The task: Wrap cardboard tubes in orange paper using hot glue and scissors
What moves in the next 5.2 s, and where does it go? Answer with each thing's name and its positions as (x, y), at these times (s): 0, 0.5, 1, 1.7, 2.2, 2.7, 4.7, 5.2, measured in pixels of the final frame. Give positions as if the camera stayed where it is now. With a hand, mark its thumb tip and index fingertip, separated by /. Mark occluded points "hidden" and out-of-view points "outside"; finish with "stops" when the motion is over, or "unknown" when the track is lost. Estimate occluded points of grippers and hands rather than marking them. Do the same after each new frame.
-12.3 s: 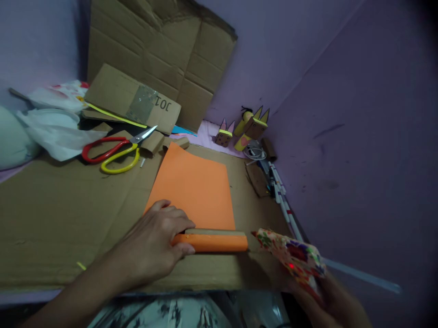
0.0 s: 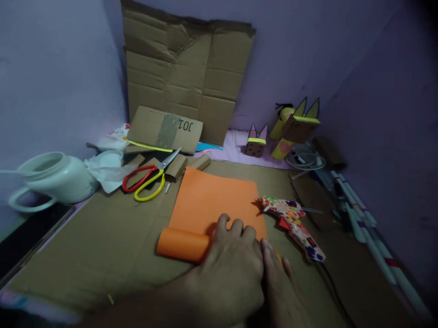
orange paper sheet: (216, 208) (215, 209) (215, 209) (217, 216) (216, 218) (216, 218) (189, 260) (199, 257)
left hand: (255, 262)/(257, 248) (232, 268)/(226, 231) (243, 292)/(237, 241) (187, 276)/(189, 240) (150, 242)/(144, 224) (149, 245)/(143, 227) (148, 235)/(153, 218) unknown
right hand: (265, 281)/(264, 251) (258, 290)/(245, 251) (257, 293)/(248, 256) (262, 292)/(250, 255) (291, 276)/(296, 248) (267, 277)/(276, 237) (266, 320)/(266, 264) outside/(305, 270)

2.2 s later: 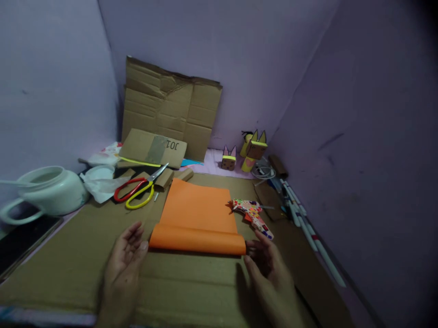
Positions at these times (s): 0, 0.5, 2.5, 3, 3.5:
orange paper sheet: (198, 215) (198, 215) (178, 248) (186, 248) (203, 201)
left hand: (147, 235)/(139, 225) (146, 236)/(138, 228) (143, 231)/(147, 218) unknown
right hand: (251, 250)/(255, 232) (233, 249)/(242, 227) (230, 271)/(235, 245) (237, 281)/(258, 243) (227, 252)/(227, 232)

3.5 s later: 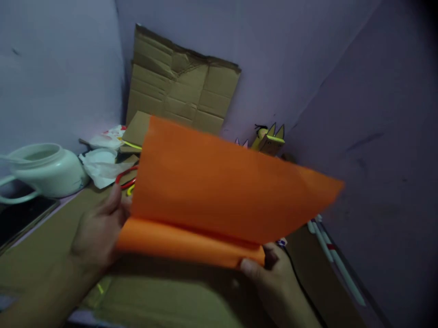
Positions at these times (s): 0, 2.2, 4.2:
orange paper sheet: (212, 196) (192, 191) (199, 220)
right hand: (240, 258)/(239, 233) (204, 216)/(199, 209) (226, 213)/(215, 203)

